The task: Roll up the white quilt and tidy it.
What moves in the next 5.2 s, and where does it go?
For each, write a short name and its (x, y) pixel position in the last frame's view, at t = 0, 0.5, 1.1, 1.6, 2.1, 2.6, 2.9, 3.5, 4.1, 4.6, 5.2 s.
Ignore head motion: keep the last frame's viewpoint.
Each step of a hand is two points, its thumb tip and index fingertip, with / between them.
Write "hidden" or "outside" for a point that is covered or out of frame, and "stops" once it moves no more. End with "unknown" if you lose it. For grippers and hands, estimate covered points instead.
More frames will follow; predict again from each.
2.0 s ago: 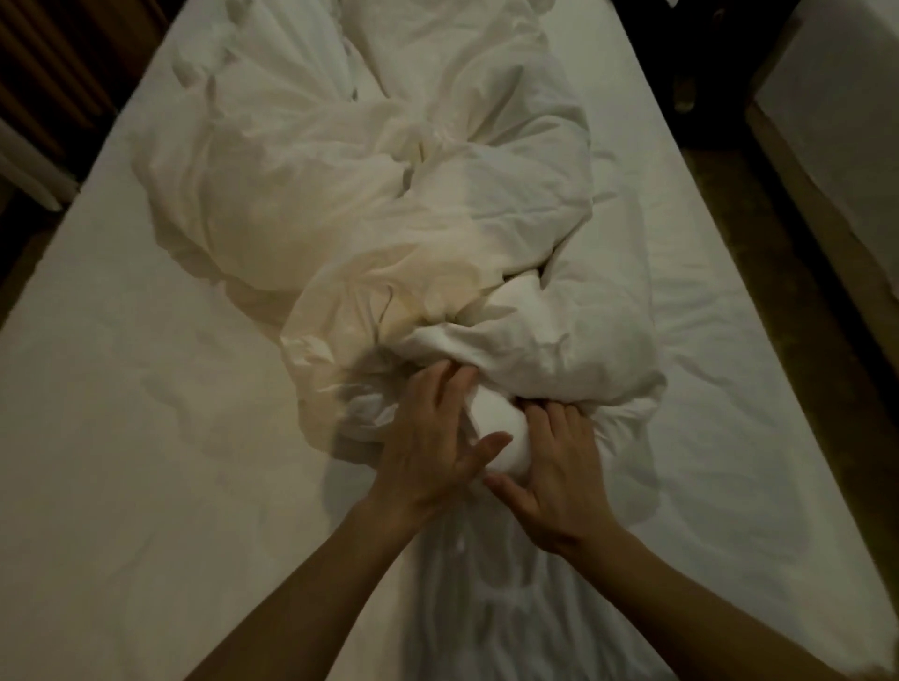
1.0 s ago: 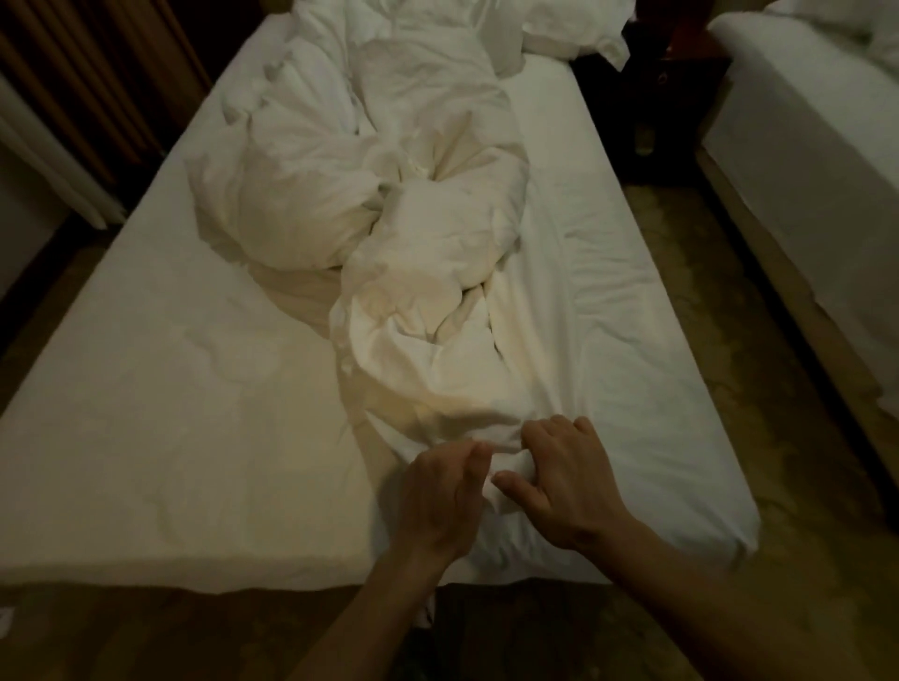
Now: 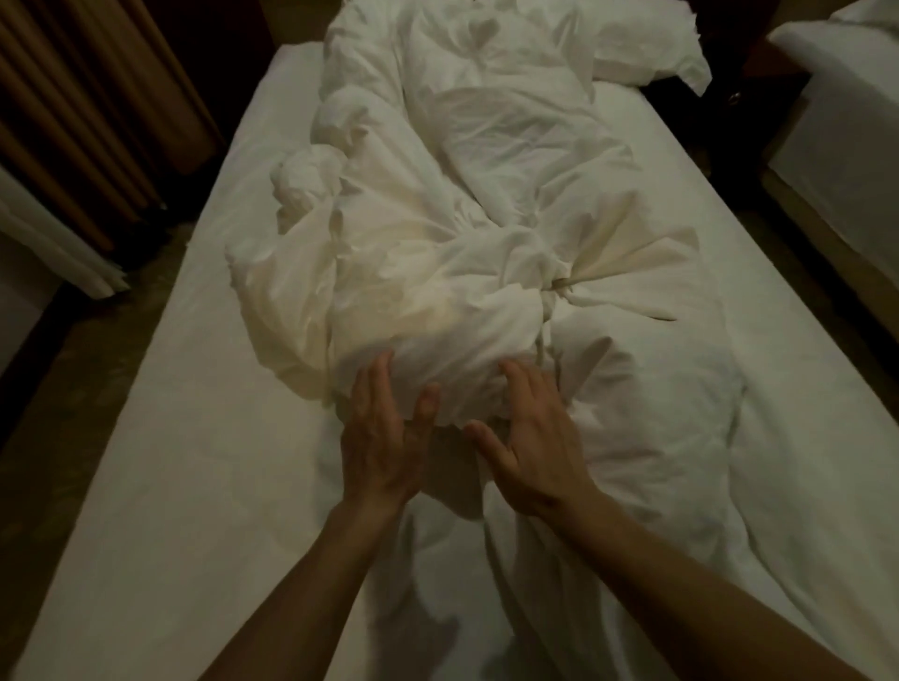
white quilt: (499, 253) (474, 266) (436, 282) (397, 307) (342, 303) (319, 241) (349, 249) (254, 270) (230, 387) (218, 407) (270, 206)
left hand: (429, 378)/(391, 342) (426, 338)/(421, 359) (352, 370)/(330, 409) (245, 451)/(240, 481) (190, 466)/(211, 457) (158, 324)/(161, 296) (242, 311)/(241, 323) (71, 379)/(98, 415) outside/(28, 569) (101, 641)/(114, 564) (187, 294)/(193, 236)
right hand: (465, 406)/(500, 358) (448, 360)/(471, 374) (399, 430)/(440, 440) (291, 538)/(364, 521) (223, 534)/(307, 479) (159, 378)/(247, 322) (238, 371)/(294, 342) (184, 389)/(267, 414) outside/(220, 579) outside/(199, 567) (193, 313)/(281, 258)

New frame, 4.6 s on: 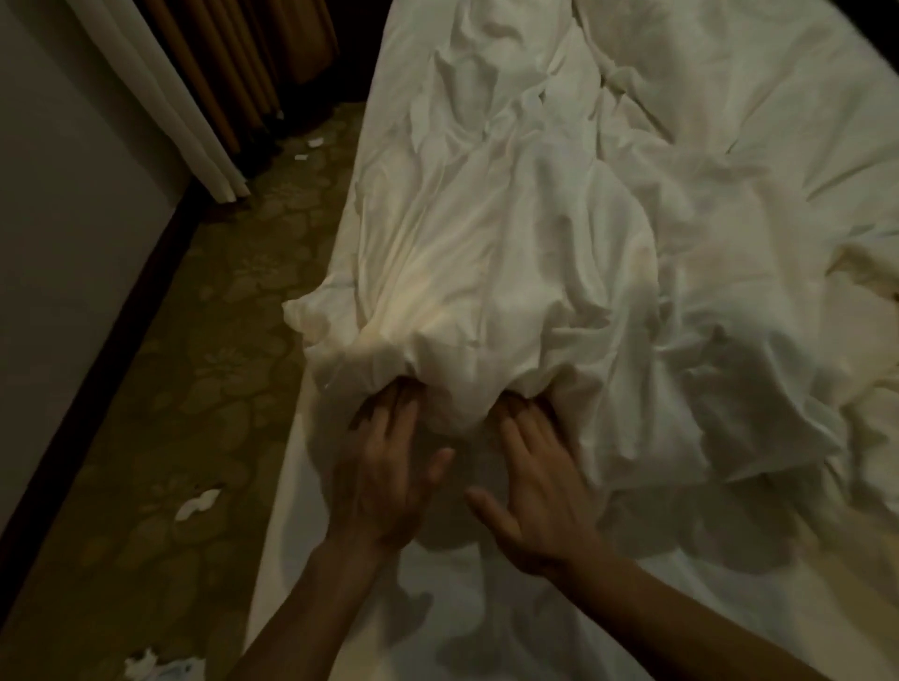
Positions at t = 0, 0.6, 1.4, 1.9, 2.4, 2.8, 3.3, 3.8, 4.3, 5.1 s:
white quilt: (618, 197) (619, 16) (603, 26) (564, 34) (542, 93) (534, 101) (561, 59) (685, 201) (524, 272) (624, 379)
left hand: (448, 425)/(416, 376) (514, 112)/(495, 63) (532, 112)/(519, 109) (413, 183)/(402, 176) (455, 201)/(443, 199) (454, 187)/(436, 220) (425, 250)/(393, 304) (436, 563)/(407, 574) (390, 438)/(370, 444) (550, 616)/(505, 551)
right hand: (459, 461)/(495, 388) (531, 127)/(581, 94) (580, 119)/(601, 127) (435, 197)/(469, 190) (450, 217)/(474, 209) (459, 195)/(475, 226) (420, 255)/(471, 310) (459, 585)/(535, 551) (412, 470)/(430, 409) (585, 638)/(578, 544)

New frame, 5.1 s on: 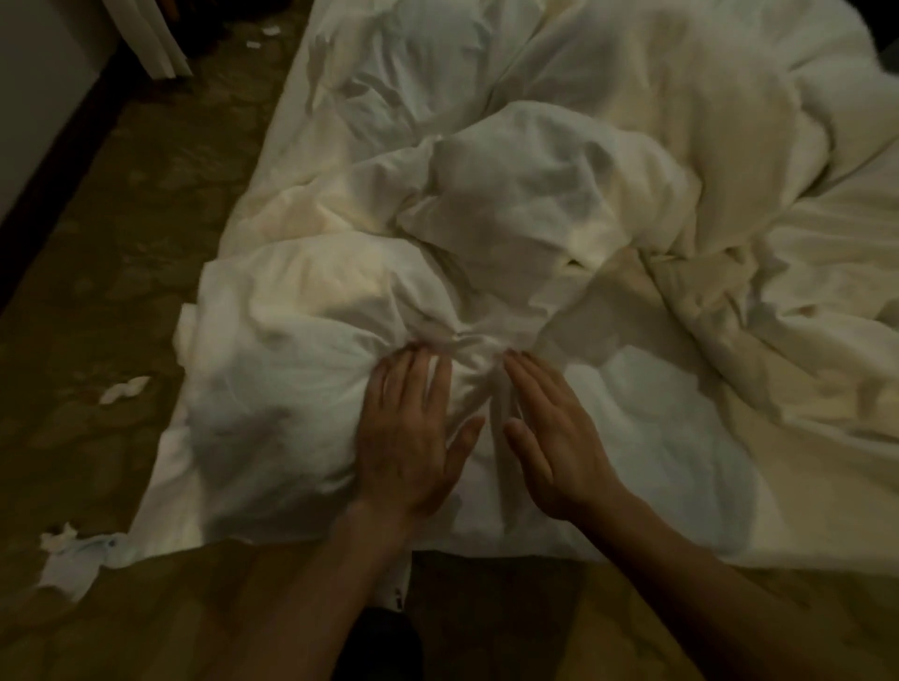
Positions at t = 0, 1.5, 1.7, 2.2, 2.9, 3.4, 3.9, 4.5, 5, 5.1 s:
white quilt: (562, 154) (656, 191) (615, 202) (559, 134) (527, 174) (534, 172) (521, 155) stops
left hand: (474, 405)/(438, 365) (569, 487)/(538, 444) (649, 456)/(618, 416) (505, 323)/(464, 304) (535, 334)/(494, 348) (591, 477)/(542, 500) (858, 463)/(792, 414) outside outside outside
right hand: (503, 402)/(507, 354) (609, 510)/(577, 433) (666, 469)/(628, 413) (555, 317)/(554, 272) (528, 341)/(527, 335) (671, 550)/(617, 487) (859, 500)/(808, 410) outside outside outside

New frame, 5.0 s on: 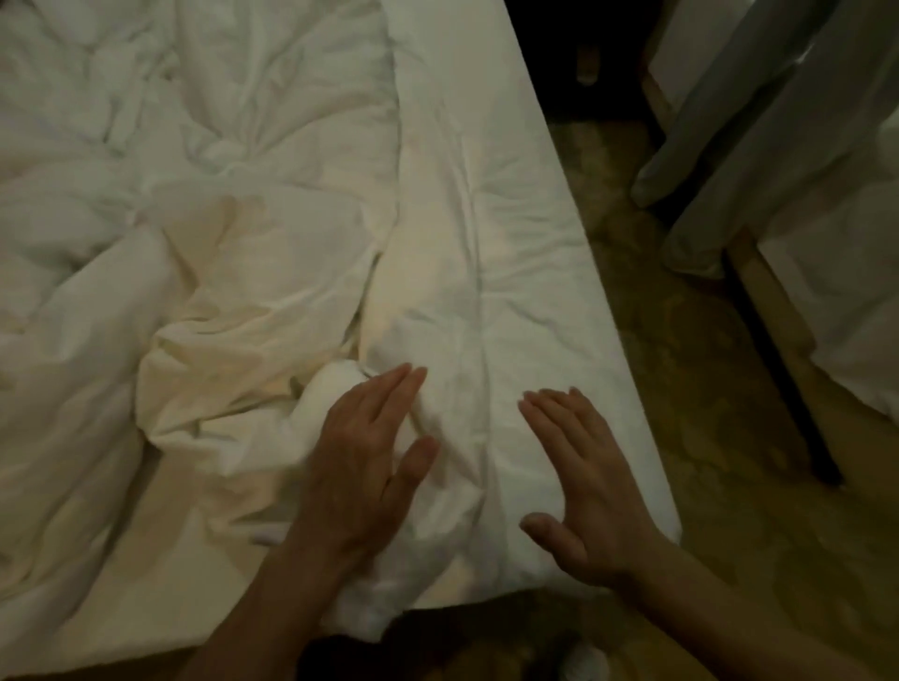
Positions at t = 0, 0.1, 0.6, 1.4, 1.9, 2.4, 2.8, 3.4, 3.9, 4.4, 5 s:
white quilt: (183, 197) (183, 197) (183, 197) (324, 228) (291, 233) (484, 135) (573, 112) (468, 242) (500, 120) (407, 162) (412, 154)
left hand: (432, 421)/(420, 367) (456, 403)/(430, 354) (514, 314)/(464, 286) (476, 389)/(410, 398) (391, 357)/(376, 396) (623, 284)/(613, 339) (698, 260)/(681, 323) (581, 362)/(552, 397) (642, 228)/(594, 257) (532, 170)/(499, 198) (522, 168)/(528, 207)
right hand: (512, 485)/(522, 400) (541, 462)/(537, 379) (575, 331)/(546, 282) (479, 371)/(424, 340) (408, 351)/(409, 349) (622, 271)/(603, 273) (696, 240)/(663, 248) (588, 340)/(559, 342) (638, 197)/(577, 209) (532, 159)/(492, 167) (514, 138)/(526, 153)

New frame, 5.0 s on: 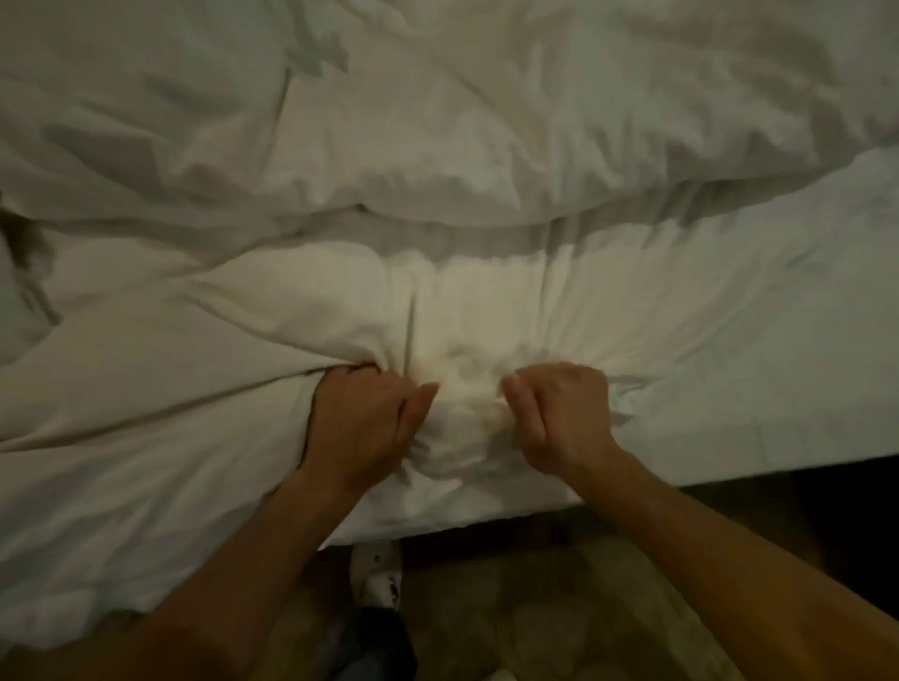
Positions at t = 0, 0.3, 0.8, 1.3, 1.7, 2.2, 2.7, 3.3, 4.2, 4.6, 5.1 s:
white quilt: (407, 154) (479, 118) (575, 98) (581, 100) (663, 65) (656, 94) (734, 153) (877, 160) (876, 117) outside outside
left hand: (430, 371)/(398, 407) (475, 382)/(449, 399) (725, 319)/(667, 300) (780, 283)/(693, 270) (795, 255)/(722, 254) (746, 225)/(713, 274) (819, 262)/(772, 318) outside outside/(890, 220) outside outside
right hand: (510, 360)/(526, 409) (604, 386)/(576, 391) (759, 330)/(714, 296) (787, 263)/(757, 238) (800, 231)/(762, 216) (800, 194)/(785, 238) (895, 262)/(876, 299) outside outside outside outside

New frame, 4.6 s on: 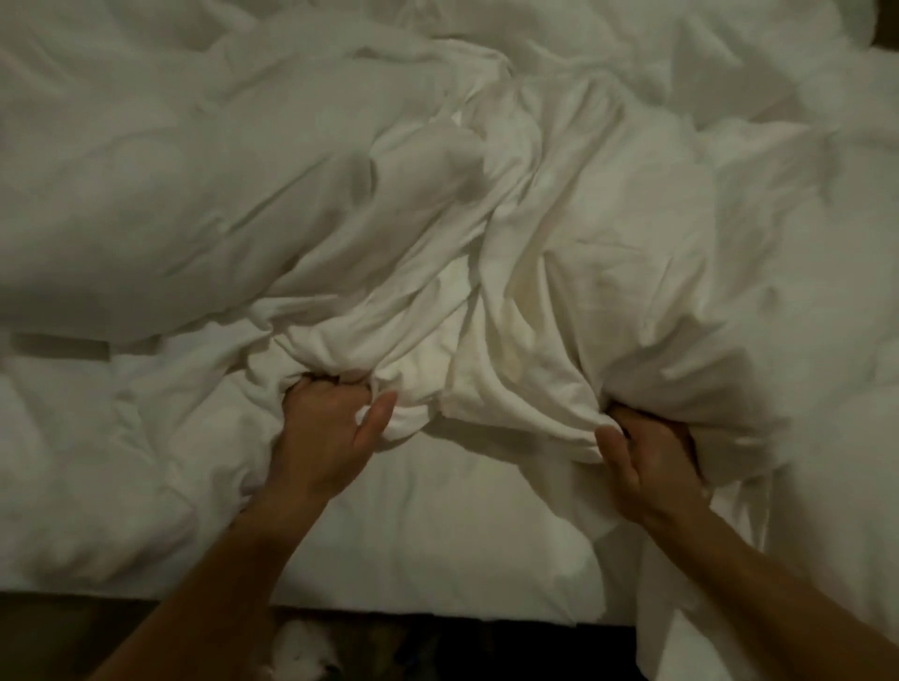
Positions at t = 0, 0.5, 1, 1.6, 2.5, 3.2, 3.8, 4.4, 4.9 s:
white quilt: (337, 197) (359, 257) (438, 297) (652, 250) (720, 226) (892, 206) (862, 148) (590, 146) outside
left hand: (387, 378)/(362, 420) (313, 462)/(308, 485) (446, 503)/(429, 504) outside outside outside outside (830, 406)/(818, 346) outside
right hand: (604, 409)/(595, 435) (898, 576)/(797, 541) outside outside outside/(896, 438) outside outside outside/(865, 363) unknown

